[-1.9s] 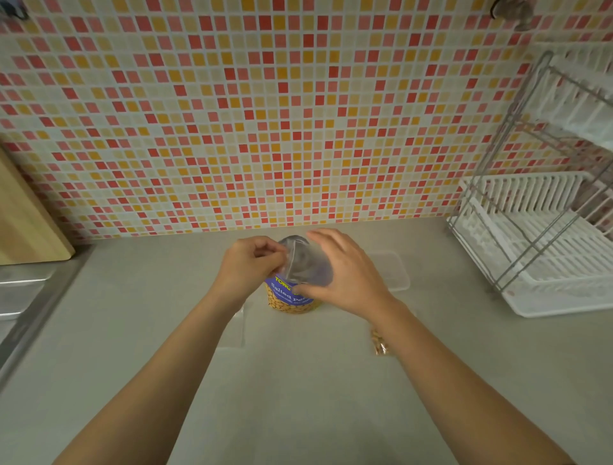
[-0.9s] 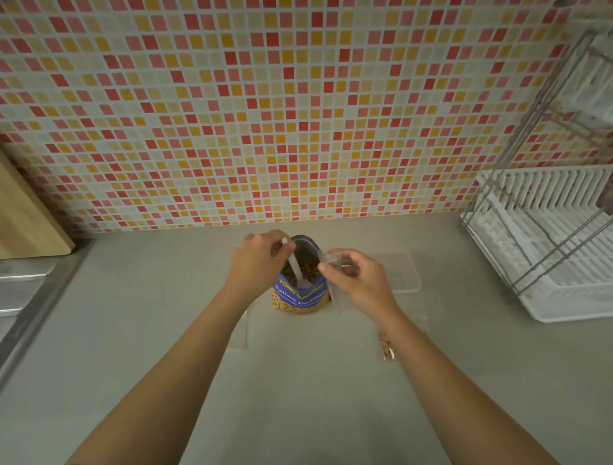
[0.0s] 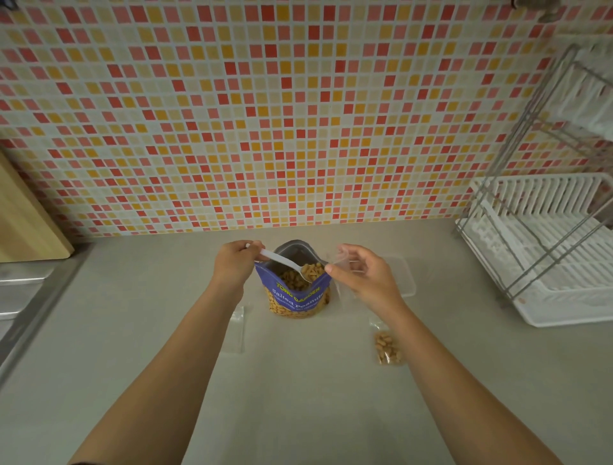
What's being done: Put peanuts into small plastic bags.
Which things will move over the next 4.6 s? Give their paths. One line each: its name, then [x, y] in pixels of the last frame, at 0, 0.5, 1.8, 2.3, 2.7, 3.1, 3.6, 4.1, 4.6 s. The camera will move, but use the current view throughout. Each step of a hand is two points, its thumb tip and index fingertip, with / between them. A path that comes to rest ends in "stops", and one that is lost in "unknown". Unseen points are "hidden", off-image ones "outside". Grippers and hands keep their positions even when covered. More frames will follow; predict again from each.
white plastic spoon: [285, 261] [258, 247] [291, 265] [282, 258] [257, 240] [268, 218] [271, 240] [270, 269] [270, 269]
small clear plastic bag: [346, 276] [322, 266] [331, 275] [339, 275] [326, 265] [310, 264] [339, 275] [368, 278] [373, 320]
left hand: [255, 241]/[266, 249] [225, 227]/[234, 234] [275, 243]/[282, 253] [249, 238]/[259, 246] [218, 221]/[225, 225] [239, 176]/[250, 190] [245, 209]/[253, 216] [344, 281]/[335, 261] [354, 331]/[358, 327]
right hand: [327, 266]/[337, 245] [307, 276]/[320, 244] [314, 273]/[326, 253] [322, 267]/[336, 245] [309, 272]/[326, 241] [290, 264]/[304, 236] [322, 250]/[338, 242] [343, 236]/[359, 238] [367, 295]/[365, 290]

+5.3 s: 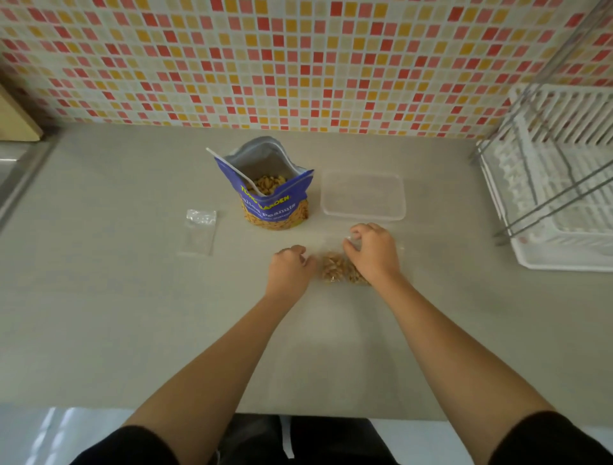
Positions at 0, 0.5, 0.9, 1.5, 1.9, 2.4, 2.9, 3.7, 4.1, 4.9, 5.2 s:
white plastic spoon: [236, 171] [236, 171] [236, 171] [236, 171] [236, 171] hidden hidden [249, 178] [256, 161] [261, 180] [261, 167]
small clear plastic bag: [198, 232] [198, 232] [202, 232] [188, 233] [228, 212] [262, 177] [254, 170] [293, 175] [299, 190] [300, 195] [299, 198]
left hand: [311, 254]/[304, 248] [205, 232]/[210, 225] [192, 219]/[200, 212] [179, 218]/[177, 221] [200, 199]/[210, 191] [226, 170]/[231, 145] [225, 161]/[237, 158] [230, 151]/[232, 150] [243, 133]/[248, 138] [242, 147]/[252, 160] [228, 138]/[244, 148]
right hand: [348, 242]/[353, 236] [255, 269]/[275, 244] [250, 278]/[277, 249] [205, 267]/[222, 249] [265, 213]/[274, 203] [301, 173]/[328, 138] [228, 212]/[257, 127] [270, 167]/[293, 141] [276, 175]/[294, 163] [277, 176]/[295, 167] [281, 177]/[293, 169]

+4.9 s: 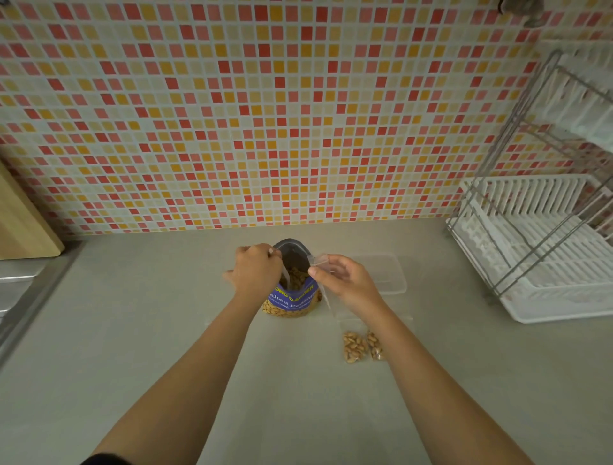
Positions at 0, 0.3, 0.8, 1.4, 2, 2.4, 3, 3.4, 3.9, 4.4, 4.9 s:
white plastic spoon: [284, 272] [284, 262] [265, 259] [260, 219] [275, 256] [284, 270] [280, 261] [259, 254] [257, 222] [249, 208] [272, 273]
small clear plastic bag: [329, 284] [330, 286] [332, 271] [307, 256] [325, 266] [331, 282] [336, 283] [331, 268] [306, 263] [315, 268] [338, 259]
left hand: [271, 248]/[278, 257] [261, 242]/[272, 249] [234, 241]/[246, 248] [232, 188]/[246, 200] [271, 245]/[271, 248] [274, 252]/[278, 257] [255, 243]/[267, 247] [228, 236]/[240, 241] [229, 191]/[243, 204] [223, 189]/[233, 194] [269, 247]/[263, 234]
right hand: [308, 270]/[318, 260] [312, 270]/[318, 263] [312, 275]/[326, 244] [285, 260]/[301, 235] [310, 256]/[323, 242] [315, 269]/[321, 259] [317, 266]/[323, 257] [311, 268]/[327, 243] [284, 268]/[302, 242] [298, 253]/[317, 236] [321, 227]/[328, 223]

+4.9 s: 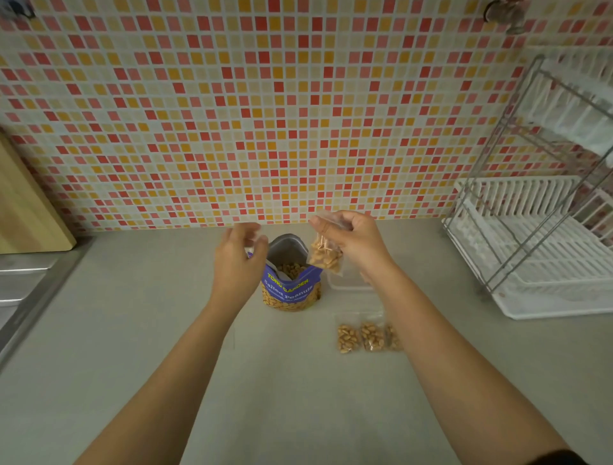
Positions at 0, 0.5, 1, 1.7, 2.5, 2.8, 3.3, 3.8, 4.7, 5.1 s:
small clear plastic bag: [327, 246] [332, 273] [331, 330] [327, 332] [322, 333] stops
small clear plastic bag: [228, 334] [228, 334] [228, 334] [228, 334] [233, 337] [250, 328] [285, 327] [291, 334] [297, 328] [302, 319]
left hand: [264, 237]/[259, 225] [328, 292]/[328, 295] [324, 338]/[321, 342] [253, 321]/[254, 319] [224, 320]/[225, 318] [239, 324]/[237, 320] [265, 322]/[274, 315] [263, 329]/[269, 327] [277, 325]/[280, 322] [278, 318]/[284, 315]
right hand: [311, 217]/[320, 216] [343, 254]/[342, 249] [337, 311]/[336, 309] [302, 336]/[298, 328] [264, 357]/[274, 340] [264, 333]/[269, 339] [301, 329]/[302, 323] [311, 331]/[315, 320] [277, 355]/[285, 299] [283, 335]/[291, 299]

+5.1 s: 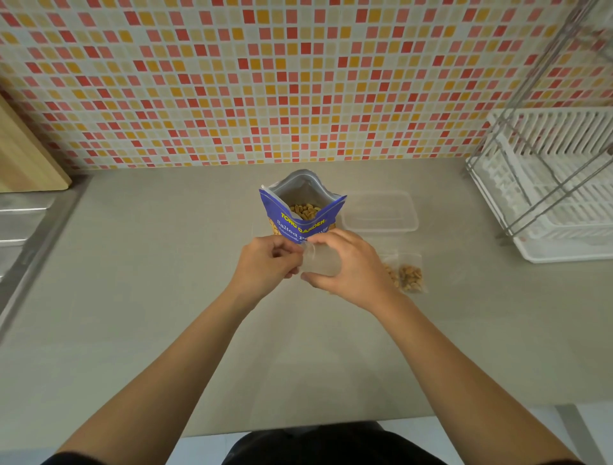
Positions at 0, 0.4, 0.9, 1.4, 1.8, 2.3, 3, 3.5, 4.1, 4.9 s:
white plastic spoon: [279, 201] [279, 201] [297, 204] [303, 201] [301, 202] [298, 197] [288, 191] [275, 189] [265, 153] [283, 178]
small clear plastic bag: [320, 260] [319, 248] [335, 210] [344, 206] [341, 204] [342, 208] [344, 210] [347, 200] [322, 188] [328, 207]
left hand: [296, 258]/[302, 255] [292, 235]/[295, 235] [289, 185]/[289, 182] [293, 186]/[296, 189] [286, 188]/[293, 190] [279, 181]/[293, 186] [264, 171]/[278, 185] [235, 173]/[244, 177] [229, 125]/[238, 131] [283, 181]/[284, 187]
right hand: [301, 275]/[309, 239] [299, 263]/[308, 230] [318, 204]/[331, 186] [325, 201]/[336, 184] [321, 205]/[332, 182] [322, 210]/[332, 188] [330, 211]/[337, 190] [325, 208]/[342, 179] [299, 194]/[321, 165] [309, 211]/[324, 191]

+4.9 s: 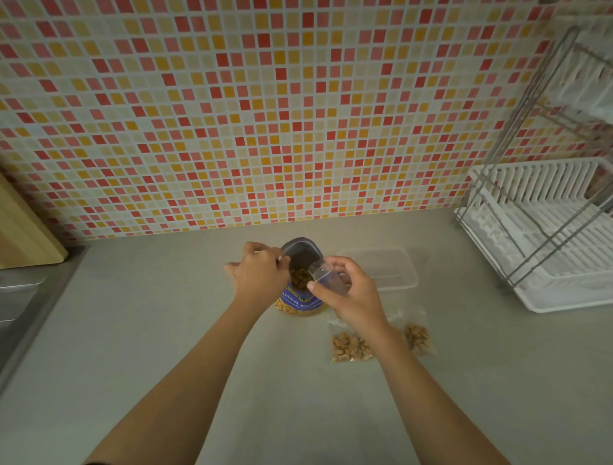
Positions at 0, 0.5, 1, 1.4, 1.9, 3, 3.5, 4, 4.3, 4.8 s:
white plastic spoon: [283, 253] [292, 262] [282, 258] [258, 245] [280, 222] [293, 279] [293, 279] [293, 279] [293, 279] [284, 291]
small clear plastic bag: [329, 279] [333, 279] [350, 277] [331, 268] [317, 260] [329, 252] [339, 345] [326, 347] stops
left hand: [282, 251]/[282, 256] [270, 241]/[281, 250] [248, 239]/[260, 246] [225, 228]/[237, 235] [276, 189]/[280, 204] [317, 262]/[322, 254] [330, 354]/[333, 362] [313, 349]/[306, 345] [266, 311]/[265, 309] [265, 245]/[269, 249]
right hand: [309, 284]/[323, 261] [315, 284]/[327, 261] [326, 273]/[340, 252] [310, 274]/[328, 245] [294, 265]/[313, 238] [328, 230]/[335, 220] [346, 325]/[346, 322] [328, 327]/[328, 323] [346, 295]/[351, 284] [343, 269]/[335, 257]

